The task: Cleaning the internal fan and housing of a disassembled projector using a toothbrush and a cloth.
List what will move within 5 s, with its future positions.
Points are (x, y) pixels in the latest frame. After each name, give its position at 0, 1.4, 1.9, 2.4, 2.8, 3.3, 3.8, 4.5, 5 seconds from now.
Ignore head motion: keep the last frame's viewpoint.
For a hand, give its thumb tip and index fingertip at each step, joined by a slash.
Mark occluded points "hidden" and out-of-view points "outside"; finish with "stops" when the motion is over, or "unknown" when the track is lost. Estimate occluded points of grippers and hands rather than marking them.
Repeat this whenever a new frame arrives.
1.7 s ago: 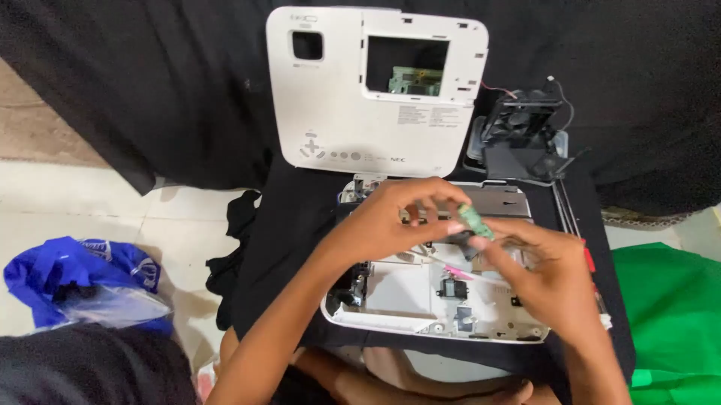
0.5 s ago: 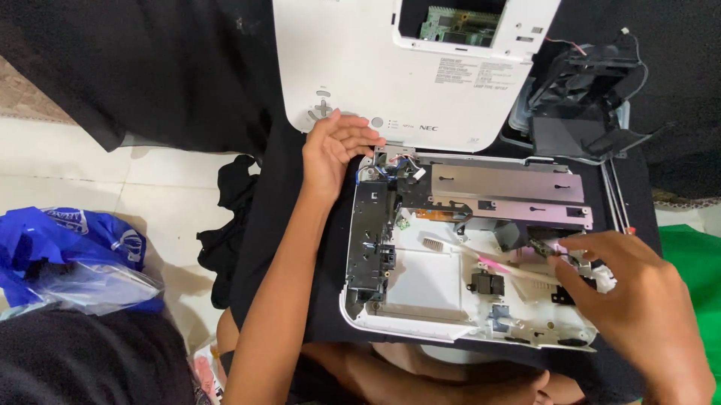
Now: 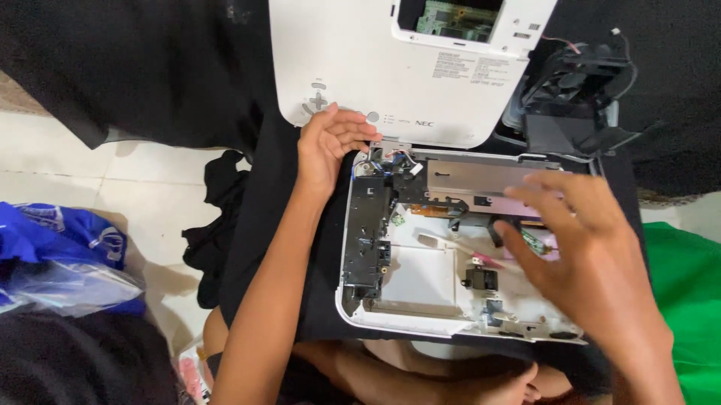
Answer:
black cooling fan with bracket: (577, 81) (658, 120) (583, 189) (518, 199) (515, 159) (512, 135) (507, 137) (504, 137) (511, 148)
left hand: (335, 108)/(366, 121) (425, 76)/(439, 80) (525, 198)/(541, 117) (534, 191)/(527, 175) (520, 120)/(513, 117) (477, 104)/(486, 116) (468, 111)/(446, 149) (471, 106)/(438, 146) (483, 110)/(477, 146)
right hand: (503, 224)/(509, 190) (657, 128)/outside (620, 182)/(621, 156) (606, 148)/(578, 125) (548, 177)/(557, 145) (527, 184)/(558, 134) (511, 220)/(555, 137) (609, 294)/(552, 260) (492, 224)/(541, 138)

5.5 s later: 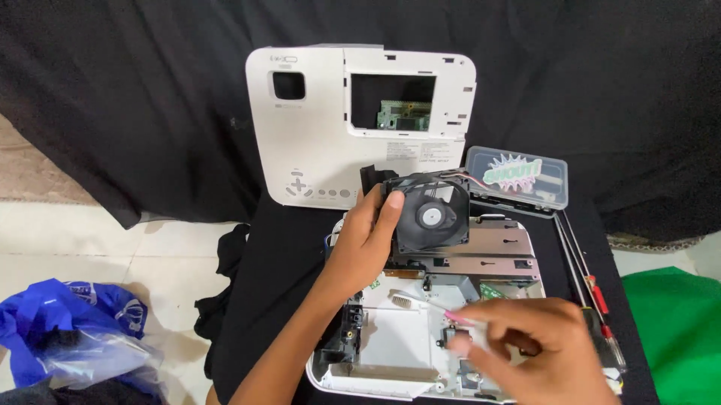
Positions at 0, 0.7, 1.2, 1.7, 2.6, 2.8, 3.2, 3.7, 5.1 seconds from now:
pink and white toothbrush: (451, 314) (451, 315) (476, 321) (496, 218) (496, 240) (499, 234) (505, 233) (512, 235) (508, 248)
left hand: (398, 196)/(380, 225) (414, 211)/(423, 216) (391, 198)/(419, 189) (392, 194)/(409, 197) (416, 211)/(386, 232) (409, 214)/(395, 232) (411, 233)/(411, 229) (411, 244)/(409, 229) (412, 209)/(415, 196)
right hand: (450, 347)/(448, 313) (508, 341)/(504, 326) (527, 344)/(519, 333) (527, 233)/(517, 207) (524, 258)/(514, 234) (523, 252)/(515, 232) (527, 250)/(518, 229) (532, 248)/(519, 230) (538, 254)/(525, 246)

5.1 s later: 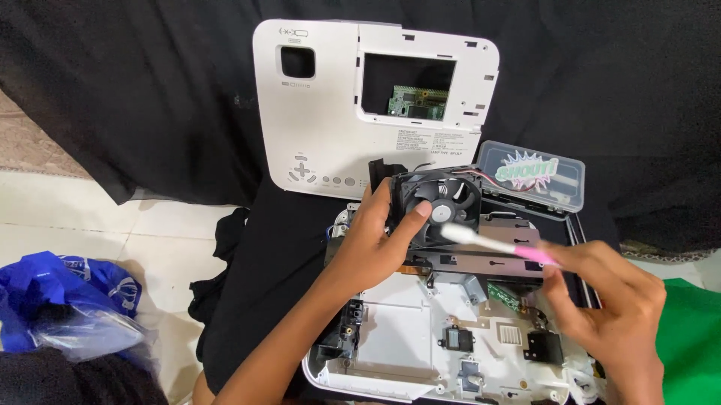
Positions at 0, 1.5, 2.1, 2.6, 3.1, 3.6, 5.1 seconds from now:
pink and white toothbrush: (522, 252) (495, 257) (490, 253) (493, 252) (490, 260) (493, 259) (496, 261)
left hand: (423, 205)/(425, 191) (395, 226)/(407, 208) (390, 225)/(409, 211) (391, 226)/(408, 209) (387, 226)/(407, 203) (401, 205)/(385, 220) (413, 205)/(391, 223)
right hand: (554, 260)/(540, 251) (527, 270)/(516, 257) (522, 273)/(507, 257) (521, 269)/(511, 254) (520, 274)/(513, 265) (527, 271)/(516, 262) (530, 272)/(519, 263)

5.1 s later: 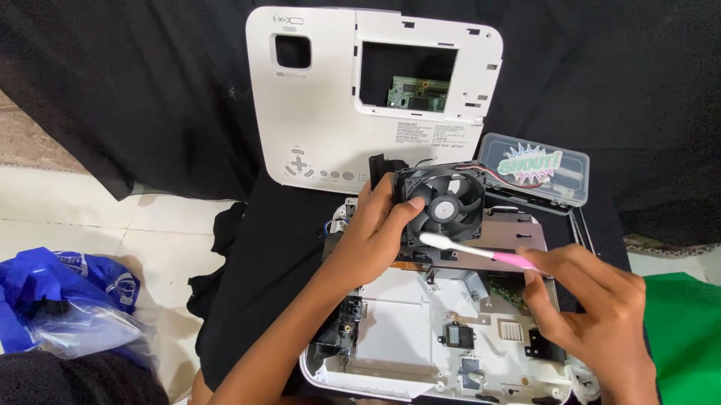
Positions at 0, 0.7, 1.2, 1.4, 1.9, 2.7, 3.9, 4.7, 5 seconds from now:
left hand: (413, 200)/(390, 218) (414, 205)/(399, 217) (415, 209)/(407, 214) (417, 201)/(412, 212) (416, 206)/(412, 207) (415, 205)/(409, 211) (415, 210)/(419, 205) stops

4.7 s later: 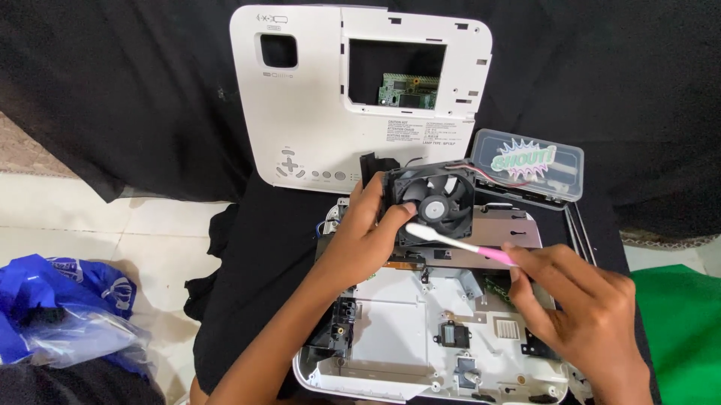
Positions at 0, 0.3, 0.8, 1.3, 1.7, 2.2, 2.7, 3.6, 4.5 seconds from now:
left hand: (405, 203)/(407, 207) (408, 204)/(411, 204) (406, 205)/(410, 198) (409, 198)/(409, 210) (406, 197)/(390, 217) (406, 200)/(401, 214) (407, 200)/(398, 214) (407, 204)/(416, 214) (409, 210)/(403, 219)
right hand: (517, 269)/(508, 255) (518, 266)/(511, 264) (523, 265)/(514, 259) (533, 265)/(524, 259) (521, 269)/(512, 261) (519, 269)/(509, 258) (522, 268)/(516, 264) (520, 266)/(508, 254) (528, 264)/(516, 259)

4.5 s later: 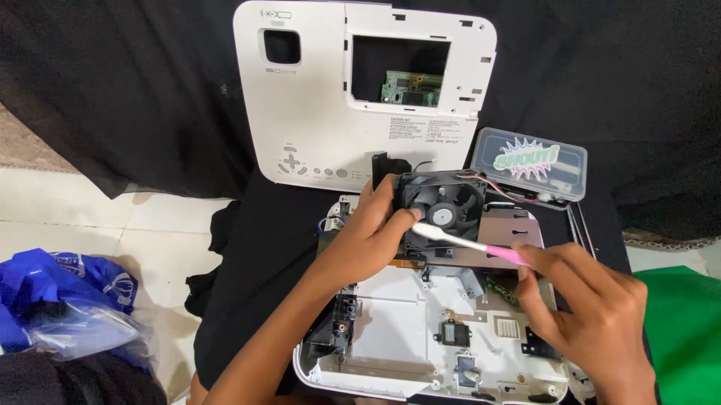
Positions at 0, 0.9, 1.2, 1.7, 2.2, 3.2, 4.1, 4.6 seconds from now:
left hand: (412, 208)/(406, 216) (418, 197)/(400, 218) (415, 206)/(411, 213) (412, 206)/(409, 213) (411, 208)/(410, 210) (409, 204)/(409, 212) (413, 196)/(391, 172) (412, 198)/(412, 209)
right hand: (531, 263)/(519, 258) (530, 263)/(522, 260) (519, 271)/(509, 261) (519, 272)/(510, 262) (532, 263)/(524, 255) (525, 267)/(515, 258) (520, 271)/(511, 258) (543, 266)/(528, 260)

